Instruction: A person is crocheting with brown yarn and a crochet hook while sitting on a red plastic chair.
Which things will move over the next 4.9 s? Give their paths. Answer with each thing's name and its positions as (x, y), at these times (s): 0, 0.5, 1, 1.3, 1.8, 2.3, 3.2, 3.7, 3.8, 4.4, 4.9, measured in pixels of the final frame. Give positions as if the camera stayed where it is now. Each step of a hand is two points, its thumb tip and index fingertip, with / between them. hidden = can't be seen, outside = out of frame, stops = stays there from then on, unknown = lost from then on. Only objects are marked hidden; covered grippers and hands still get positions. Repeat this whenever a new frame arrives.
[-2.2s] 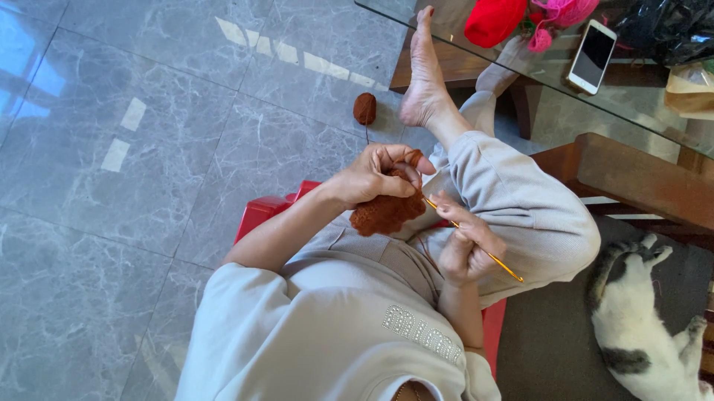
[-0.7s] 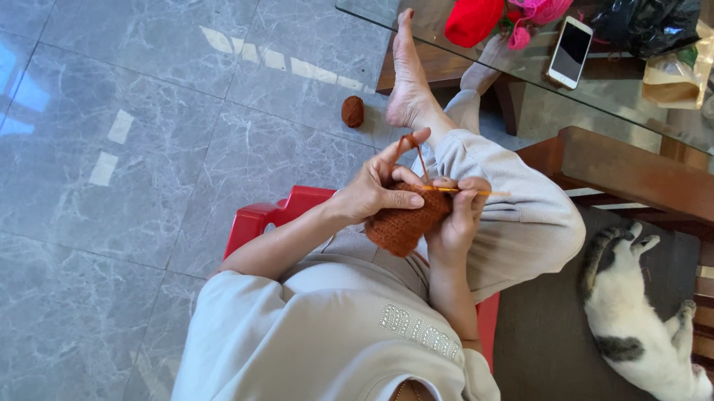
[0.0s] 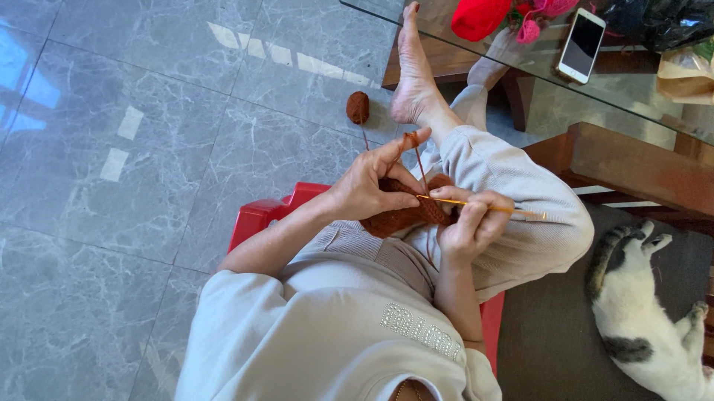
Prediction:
gold crochet hook: (481, 206) (434, 209) (479, 225) (472, 210) (440, 206) (480, 224) (488, 213) (467, 199) (463, 196) (455, 167) (422, 167)
brown crocheted piece: (404, 211) (401, 211) (401, 213) (411, 224) (401, 222) (396, 211) (453, 259) (423, 241) (420, 240) (418, 222) (391, 199)
left hand: (422, 207)/(431, 131) (425, 191)/(419, 132) (418, 194)/(430, 136) (429, 204)/(433, 144) (435, 198)/(434, 143) (426, 187)/(432, 142) (422, 199)/(408, 195) (418, 176)/(415, 113) (420, 176)/(416, 119) (368, 156)/(358, 147) (418, 171)/(400, 102)
right hand: (480, 196)/(474, 203) (424, 206)/(426, 204) (479, 210)/(475, 213) (476, 209)/(469, 207) (428, 204)/(432, 202) (478, 221)/(471, 213) (476, 164)/(468, 168) outside/(406, 11) outside/(407, 9) (462, 160)/(451, 164) (423, 173)/(423, 171)

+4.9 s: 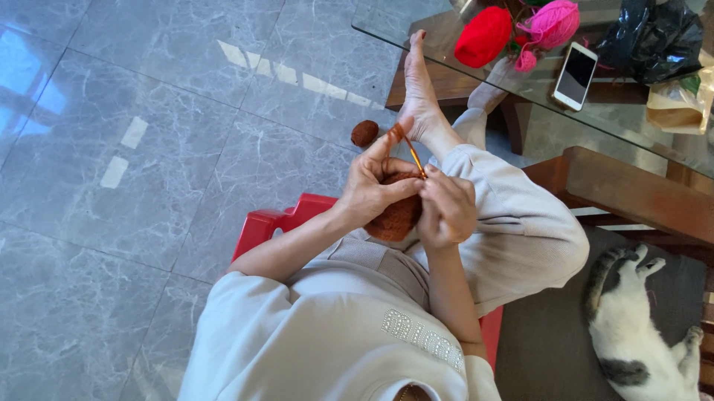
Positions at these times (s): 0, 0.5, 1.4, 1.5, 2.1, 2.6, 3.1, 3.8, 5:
gold crochet hook: (427, 182) (463, 209) (475, 223) (483, 219) (473, 199) (443, 212) (483, 207) (464, 243) (466, 220)
brown crocheted piece: (397, 212) (396, 207) (381, 217) (378, 217) (407, 228) (398, 220) (407, 227) (408, 224) (405, 235)
left hand: (423, 186)/(408, 121) (420, 182)/(414, 130) (410, 197)/(426, 170) (408, 199)/(421, 176) (424, 203)/(406, 112) (426, 209)/(414, 119) (423, 213)/(420, 123) (423, 208)/(424, 129) (425, 215)/(437, 148)
right hand: (429, 187)/(429, 185) (460, 207)/(456, 196) (483, 228)/(473, 220) (485, 218)/(474, 216) (484, 199)/(470, 199) (432, 218)/(440, 211) (498, 212)/(480, 207) (444, 234)/(448, 224) (474, 221)/(465, 218)

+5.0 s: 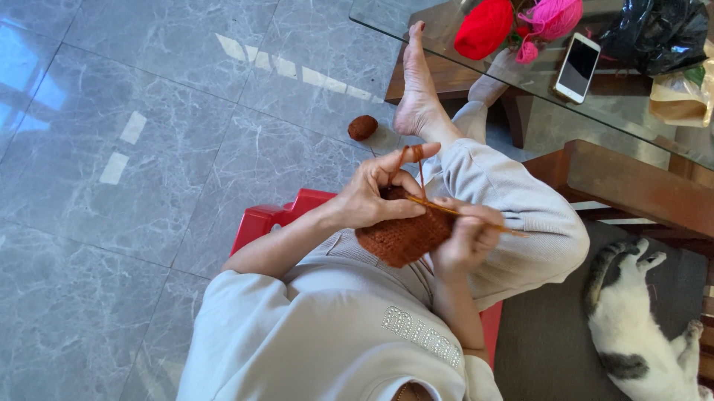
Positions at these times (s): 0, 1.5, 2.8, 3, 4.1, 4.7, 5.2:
gold crochet hook: (466, 216) (483, 233) (462, 225) (440, 217) (465, 231) (480, 243) (475, 220)
brown crocheted piece: (404, 232) (394, 223) (411, 231) (401, 229) (399, 212) (385, 233) (386, 234)
left hand: (425, 212)/(436, 144) (414, 201)/(439, 168) (434, 219)/(442, 161) (433, 213)/(435, 159) (426, 197)/(426, 158) (410, 206)/(425, 184) (415, 220)/(425, 203)
right hand: (474, 217)/(465, 215) (487, 226)/(483, 229) (463, 233)/(466, 225) (431, 216)/(436, 215) (467, 239)/(465, 226) (481, 246)/(478, 236) (493, 222)/(480, 218)

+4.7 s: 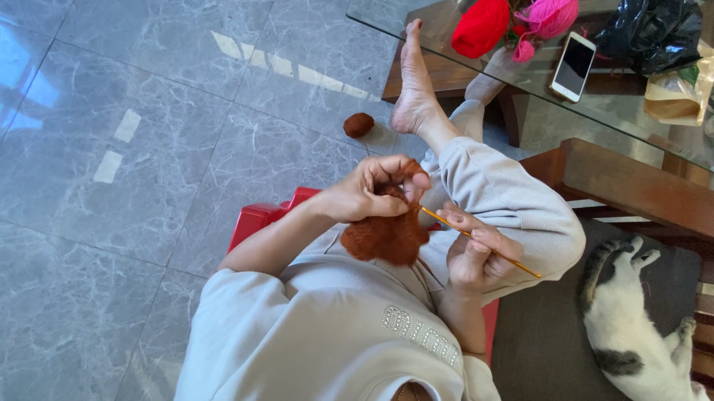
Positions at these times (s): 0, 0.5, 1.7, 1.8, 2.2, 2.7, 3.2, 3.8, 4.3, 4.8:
gold crochet hook: (480, 242) (474, 219) (467, 226) (464, 213) (482, 222) (487, 221) (477, 243) (453, 243) (478, 220) (433, 213)
brown crocheted piece: (385, 232) (386, 233) (407, 231) (410, 233) (404, 233) (408, 235) (404, 228) (397, 222) (408, 236) (405, 224)
left hand: (410, 205)/(425, 183) (415, 218)/(425, 202) (428, 223)/(432, 137) (427, 220)/(434, 140) (422, 220)/(436, 147) (422, 222)/(437, 150) (421, 214)/(432, 147) (420, 212)/(427, 143) (422, 212)/(435, 158) (431, 206)/(429, 147)
right hand: (481, 245)/(478, 235) (492, 221)/(480, 217) (465, 226)/(461, 218) (481, 219)/(471, 211) (498, 225)/(489, 220) (504, 224)/(493, 222) (462, 219)/(441, 229) (442, 235)/(446, 229) (482, 218)/(475, 220) (427, 214)/(427, 213)

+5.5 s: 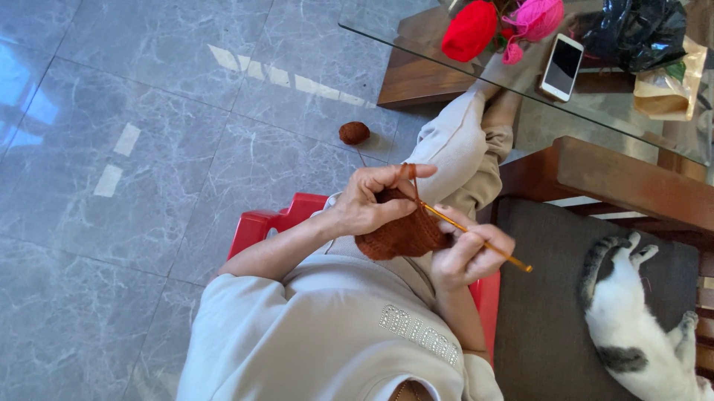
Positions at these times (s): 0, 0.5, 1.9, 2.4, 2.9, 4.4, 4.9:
gold crochet hook: (476, 237) (462, 242) (435, 208) (472, 226) (474, 246) (495, 244) (497, 214)
brown crocheted piece: (402, 229) (398, 225) (395, 227) (395, 219) (386, 231) (387, 237) (406, 225)
left hand: (416, 203)/(431, 166) (411, 200)/(429, 174) (431, 202)/(412, 118) (421, 198)/(405, 115) (414, 208)/(429, 144) (414, 224)/(449, 171) (434, 218)/(449, 161)
right hand: (479, 224)/(474, 231) (465, 220)/(452, 230) (427, 205)/(427, 208) (474, 232)/(471, 221) (474, 255)/(471, 241) (489, 248)/(486, 239) (504, 214)/(501, 211)

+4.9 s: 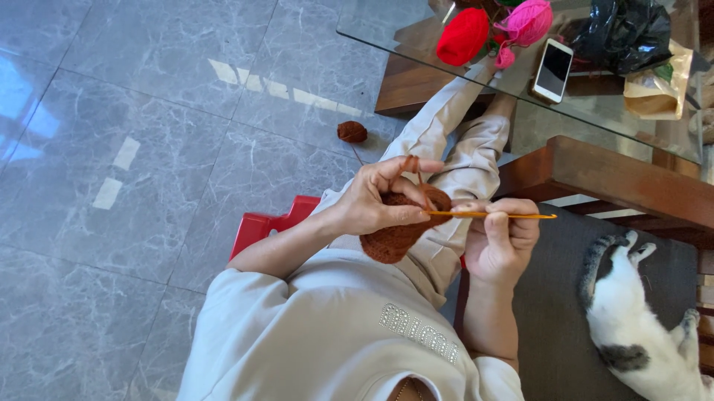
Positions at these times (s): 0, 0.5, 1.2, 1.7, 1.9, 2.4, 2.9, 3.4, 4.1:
gold crochet hook: (490, 215) (482, 207) (495, 218) (494, 227) (498, 213) (502, 222) (437, 227) (484, 255) (447, 224)
brown crocheted piece: (402, 226) (414, 231) (426, 231) (426, 233) (429, 238) (426, 234) (433, 214) (419, 229) (409, 232)
left hand: (428, 218)/(442, 163) (429, 219)/(435, 157) (427, 206)/(422, 130) (436, 218)/(430, 136) (433, 219)/(432, 136) (430, 217)/(433, 138) (430, 201)/(425, 135) (426, 213)/(431, 140) (431, 212)/(432, 146)
right hand: (496, 214)/(494, 212) (487, 205)/(482, 204) (488, 208)/(484, 210) (485, 226)/(483, 224) (518, 212)/(507, 210) (513, 222)/(505, 220) (427, 232)/(431, 226) (481, 258)/(484, 243) (437, 226)/(443, 225)

